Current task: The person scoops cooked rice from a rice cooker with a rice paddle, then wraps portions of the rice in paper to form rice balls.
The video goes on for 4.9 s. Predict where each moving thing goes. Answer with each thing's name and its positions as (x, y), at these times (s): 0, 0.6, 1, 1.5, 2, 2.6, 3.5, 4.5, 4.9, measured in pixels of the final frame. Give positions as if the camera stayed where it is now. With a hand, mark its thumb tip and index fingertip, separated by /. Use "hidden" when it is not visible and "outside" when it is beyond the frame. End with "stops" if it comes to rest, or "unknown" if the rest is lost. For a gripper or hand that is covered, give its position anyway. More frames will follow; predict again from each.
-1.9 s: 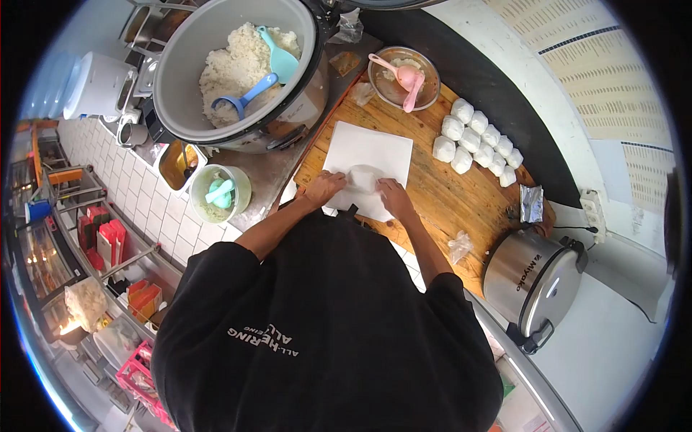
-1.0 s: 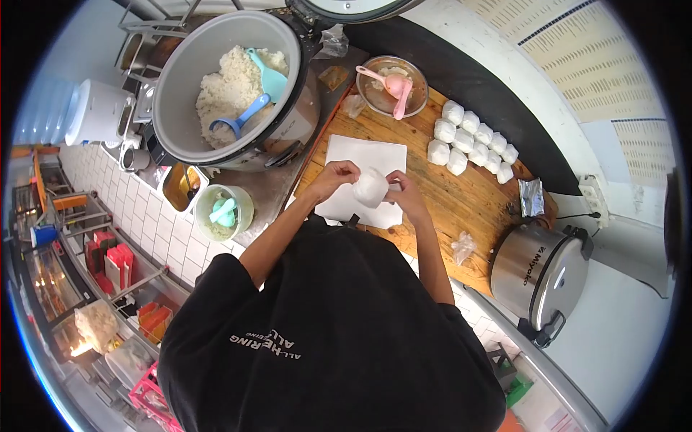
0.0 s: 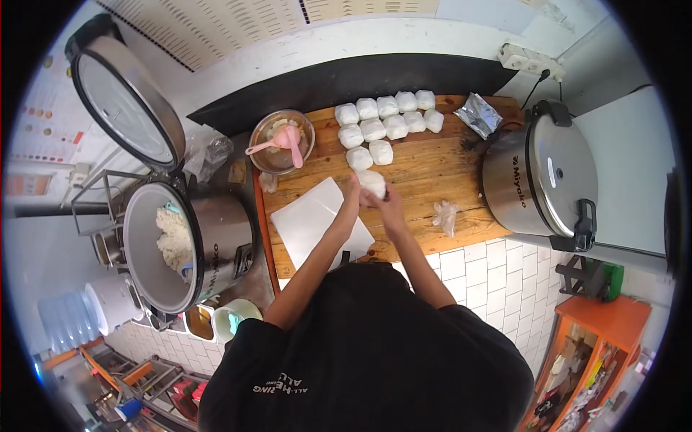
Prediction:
blue rice scoop: (187, 270) (187, 270) (183, 275) (168, 266) (319, 233) (309, 235) (162, 241) (177, 264) (193, 279)
paper-wrapped rice ball: (371, 185) (401, 150) stops
left hand: (353, 179)/(359, 180) (283, 265)/(289, 264) (278, 275)/(280, 269) (294, 273)/(294, 266) (318, 265)/(289, 237) (318, 264)/(288, 237) (150, 307)/(150, 305) stops
right hand: (367, 189)/(376, 179) (388, 138)/(404, 144) (182, 257)/(181, 247) (180, 263)/(188, 260) (333, 238)/(323, 226) (335, 243)/(319, 228) (163, 231)/(166, 228) (179, 260)/(175, 252) (192, 276)/(197, 269)

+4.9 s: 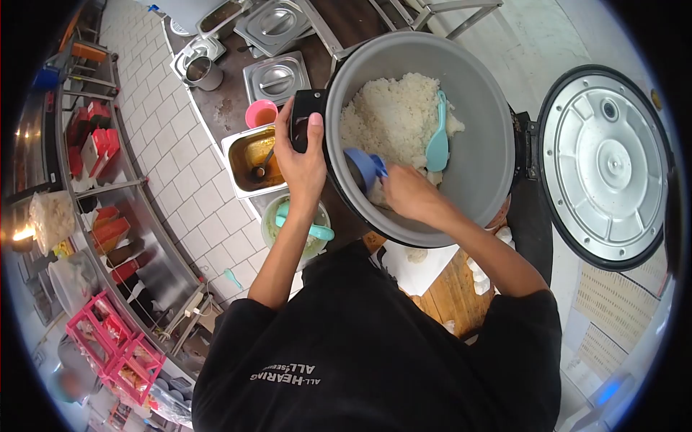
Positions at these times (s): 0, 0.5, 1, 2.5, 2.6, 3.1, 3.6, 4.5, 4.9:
blue rice scoop: (365, 168) (372, 145) (360, 158) (400, 177) stops
paper-wrapped rice ball: (416, 255) (416, 255) (416, 255) (416, 255) (414, 251) (407, 245) (402, 250) (403, 258) (408, 263)
left hand: (317, 114)/(296, 99) (314, 110)/(297, 95) (316, 107)/(295, 94) (448, 262)/(454, 251) (437, 249)/(445, 239) (419, 234)/(415, 225) (405, 242)/(404, 222) (385, 282)/(391, 277) (405, 273)/(407, 269)
right hand: (385, 180)/(391, 180) (395, 155)/(398, 161) (392, 164)/(394, 164) (440, 256)/(445, 257) (440, 259)/(448, 258) (438, 259)/(440, 255) (428, 264)/(434, 259) (414, 278)/(415, 268) (413, 282)/(418, 274)

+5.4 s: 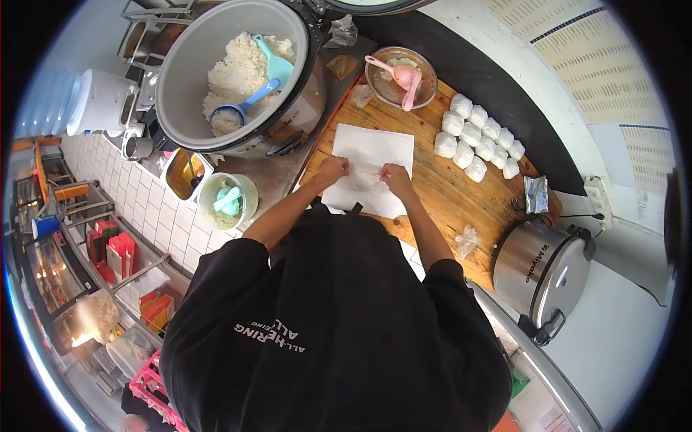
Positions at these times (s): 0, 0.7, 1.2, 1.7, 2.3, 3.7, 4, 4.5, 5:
blue rice scoop: (237, 111) (237, 111) (237, 111) (237, 111) (237, 111) (228, 114) (265, 102) (300, 71) (373, 180)
paper-wrapped rice ball: (364, 176) (363, 181) (362, 175) (375, 174) (429, 178) hidden hidden hidden (489, 180)
round portion of rice: hidden hidden hidden hidden hidden hidden hidden (281, 69) (321, 115)
left hand: (349, 175)/(346, 170) (345, 188)/(346, 183) (349, 174)/(349, 166) (367, 169)/(367, 158) (442, 208)/(453, 172) (331, 182)/(331, 178) (311, 184)/(316, 177) (346, 187)/(341, 175) (352, 207)/(344, 166)
right hand: (377, 180)/(380, 175) (384, 191)/(381, 183) (375, 175)/(371, 167) (388, 182)/(388, 172) (453, 168)/(439, 157) (242, 100)/(241, 91) (267, 105)/(271, 98) (300, 96)/(303, 97) (387, 195)/(386, 178)

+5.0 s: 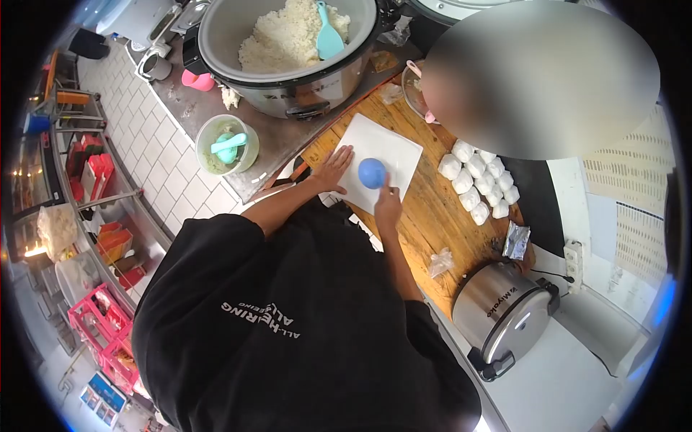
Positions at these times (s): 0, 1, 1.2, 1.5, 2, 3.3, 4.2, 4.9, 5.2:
blue rice scoop: (373, 175) (417, 60) (304, 17) (307, 20) (266, 67) (256, 69) (253, 65) (270, 62) (279, 56)
round portion of rice: (357, 94) (369, 163) stops
left hand: (344, 194)/(351, 152) (226, 126)/(258, 117) (179, 54)/(188, 57) (188, 46)/(193, 45) stops
right hand: (383, 193)/(387, 177) (421, 91)/(433, 76) (332, 15)/(340, 12) (320, 15)/(327, 14) (279, 55)/(288, 55) (270, 62)/(276, 64) (265, 60)/(277, 62) (282, 51)/(288, 61) (275, 11)/(280, 14)

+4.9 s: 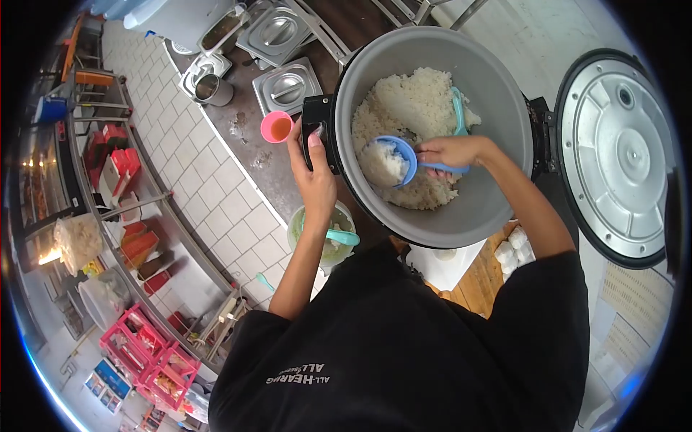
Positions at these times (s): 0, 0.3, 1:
left hand: (312, 137)/(305, 121) (314, 139)/(306, 124) (427, 273)/(426, 265)
right hand: (416, 157)/(417, 167) (460, 156)/(463, 159) (463, 234)/(467, 233)

